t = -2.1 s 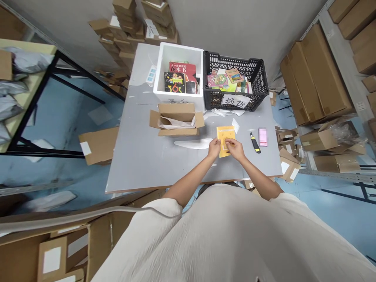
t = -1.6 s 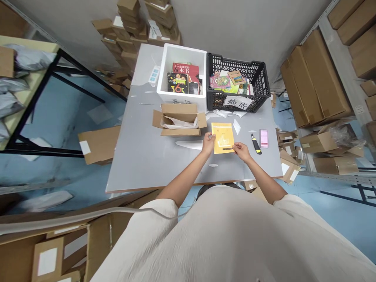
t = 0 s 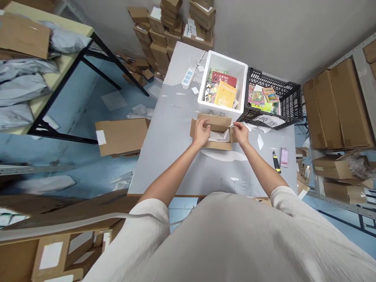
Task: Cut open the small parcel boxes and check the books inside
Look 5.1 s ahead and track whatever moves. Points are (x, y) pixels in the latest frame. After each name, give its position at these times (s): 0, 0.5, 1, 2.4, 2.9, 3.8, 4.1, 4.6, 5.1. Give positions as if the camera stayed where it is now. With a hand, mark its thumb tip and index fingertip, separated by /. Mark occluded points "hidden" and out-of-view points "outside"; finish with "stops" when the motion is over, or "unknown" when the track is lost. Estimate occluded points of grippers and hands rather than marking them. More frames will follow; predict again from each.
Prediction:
opened cardboard box with packing paper: (214, 132) (215, 133) (217, 135) (308, 159) (318, 180) hidden hidden hidden hidden
left hand: (207, 127)/(209, 119) (196, 130)/(198, 131) (206, 138)/(207, 141) (295, 170)/(295, 159) (305, 170)/(313, 163) (288, 165)/(292, 157) (276, 164)/(278, 155) (249, 169)/(251, 159) (195, 186)/(195, 172)
right hand: (234, 126)/(232, 122) (238, 128)/(234, 131) (230, 136)/(228, 141) (316, 174)/(307, 168) (327, 184)/(321, 180) (304, 170)/(300, 166) (291, 165)/(288, 160) (259, 168)/(256, 163) (211, 173)/(207, 167)

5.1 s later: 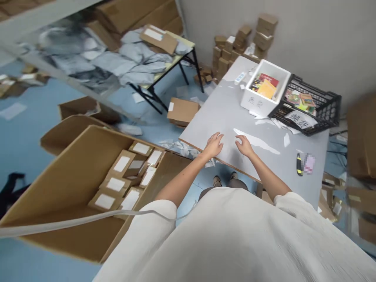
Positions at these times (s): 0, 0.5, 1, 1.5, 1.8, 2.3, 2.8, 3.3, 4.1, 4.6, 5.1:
small parcel box with several white labels: hidden (147, 177) (147, 177) (147, 177) (147, 177) (147, 177) (150, 178) (152, 177) (140, 181) (122, 164) (147, 127)
left hand: (221, 144)/(224, 135) (176, 159)/(173, 151) (141, 187)/(134, 178) (119, 203)/(117, 195) (125, 199)/(126, 193) (143, 193)/(142, 188) (150, 186)/(148, 180) (155, 185)/(149, 179) (142, 193)/(132, 186) (121, 184)/(106, 173) (143, 147)/(134, 133)
right hand: (235, 141)/(233, 137) (190, 145)/(186, 143) (156, 161)/(152, 159) (140, 171)/(136, 169) (143, 175)/(138, 173) (158, 173)/(153, 172) (160, 176)/(154, 176) (159, 175)/(153, 176) (149, 178)/(140, 177) (135, 166)/(126, 157) (154, 136)/(153, 119)

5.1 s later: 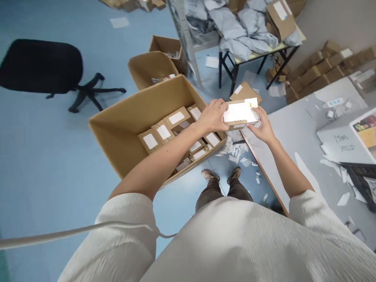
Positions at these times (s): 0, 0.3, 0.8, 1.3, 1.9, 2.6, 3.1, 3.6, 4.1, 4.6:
small parcel box with several white labels: (241, 112) (274, 129) (294, 148) (292, 148) (299, 151) stops
small taped parcel box with white label: (198, 130) (198, 130) (198, 130) (198, 130) (198, 130) (193, 132) (197, 134) (194, 135) (180, 121) (218, 96)
left hand: (228, 128)/(229, 111) (262, 137)/(266, 124) (283, 153)/(289, 142) (274, 142)/(273, 135) (196, 137)/(198, 134) (190, 143)/(190, 138) unknown
right hand: (246, 126)/(251, 108) (279, 141)/(284, 127) (296, 157)/(303, 149) (297, 149)/(298, 144) (215, 134)/(213, 131) (200, 136)/(199, 133) (201, 138)/(203, 135) (198, 134)/(199, 133) (192, 119)/(192, 119) (235, 104)/(235, 102)

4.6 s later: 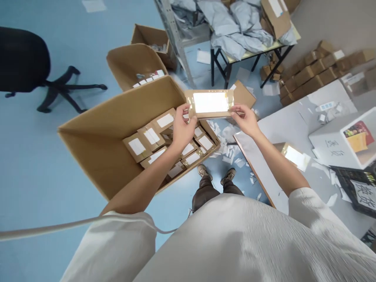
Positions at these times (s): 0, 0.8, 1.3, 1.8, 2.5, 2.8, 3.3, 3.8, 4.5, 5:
small taped parcel box with white label: (210, 103) (259, 133) (272, 135) stops
small taped parcel box with white label: (206, 143) (206, 143) (206, 143) (206, 143) (205, 143) (206, 143) (200, 143) (178, 138) (227, 120) (251, 134)
left hand: (196, 118)/(190, 106) (252, 141)/(253, 131) (231, 136)/(232, 127) (183, 142)/(183, 135) (189, 149)/(190, 145) (189, 150)/(190, 146) (188, 151)/(190, 147) (167, 132)/(169, 133) (222, 115)/(216, 103) (247, 129)/(246, 118)
right hand: (228, 113)/(229, 109) (276, 140)/(275, 137) (252, 132)/(250, 128) (195, 135)/(193, 132) (198, 144)/(203, 137) (199, 145)/(205, 137) (197, 144)/(202, 137) (183, 138)/(187, 127) (241, 111)/(238, 113) (257, 137)/(261, 130)

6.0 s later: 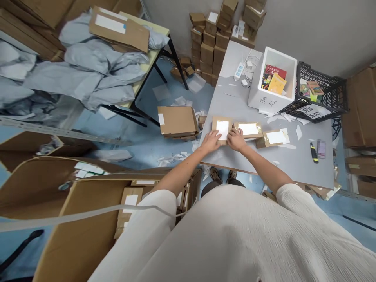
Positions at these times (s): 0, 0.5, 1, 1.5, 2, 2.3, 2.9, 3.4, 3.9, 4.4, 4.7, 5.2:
small parcel box with several white labels: (274, 138) (274, 138) (274, 138) (274, 138) (274, 138) (274, 138) (274, 138) (274, 138) (272, 137) (271, 132) (272, 128) (264, 129)
small taped parcel box with white label: (248, 130) (248, 130) (245, 131) (246, 128) (245, 123) (240, 124) (236, 126) (236, 126) (234, 124) stops
small taped parcel box with white label: (222, 130) (217, 125) (215, 123) (215, 123) (215, 123) (215, 122) (216, 122) stops
left hand: (219, 143)/(222, 134) (210, 140)/(217, 129) (221, 135)/(224, 125) (243, 136)/(242, 127) (238, 126)/(235, 125) (229, 131)/(228, 124) (217, 138)/(222, 124) (225, 134)/(230, 126) (250, 138)/(255, 133) (268, 139)/(269, 133) (269, 130)/(266, 128) (257, 130)/(255, 130)
right hand: (228, 140)/(226, 138) (222, 139)/(220, 134) (243, 134)/(241, 128) (253, 135)/(251, 129) (250, 136)/(247, 128) (247, 138)/(242, 132) (240, 142)/(240, 132) (243, 140)/(243, 133) (269, 139)/(268, 134) (280, 142)/(277, 134) (277, 142)/(281, 132) (266, 141)/(266, 130)

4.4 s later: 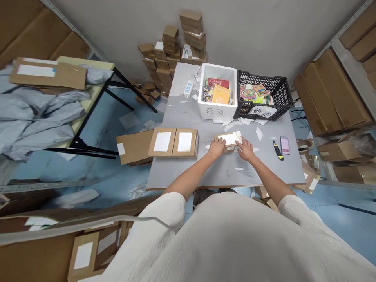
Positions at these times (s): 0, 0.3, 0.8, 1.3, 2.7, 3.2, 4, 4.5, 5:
small parcel box with several white labels: (229, 141) (229, 136) (222, 139) (215, 142) (225, 144) (249, 148) (248, 149) (247, 151) (248, 152)
left hand: (225, 150)/(226, 142) (224, 139)/(222, 137) (212, 143)/(212, 142) (200, 147)/(199, 140) (219, 150)/(220, 144) (244, 154)/(242, 148) (240, 161)/(237, 157) (238, 150)/(233, 141) (240, 146)/(235, 141)
right hand: (239, 150)/(236, 141) (238, 150)/(241, 138) (226, 151)/(226, 139) (220, 153)/(221, 141) (228, 155)/(231, 145) (255, 158)/(255, 148) (253, 146)/(250, 137) (258, 150)/(258, 146) (258, 145)/(259, 141)

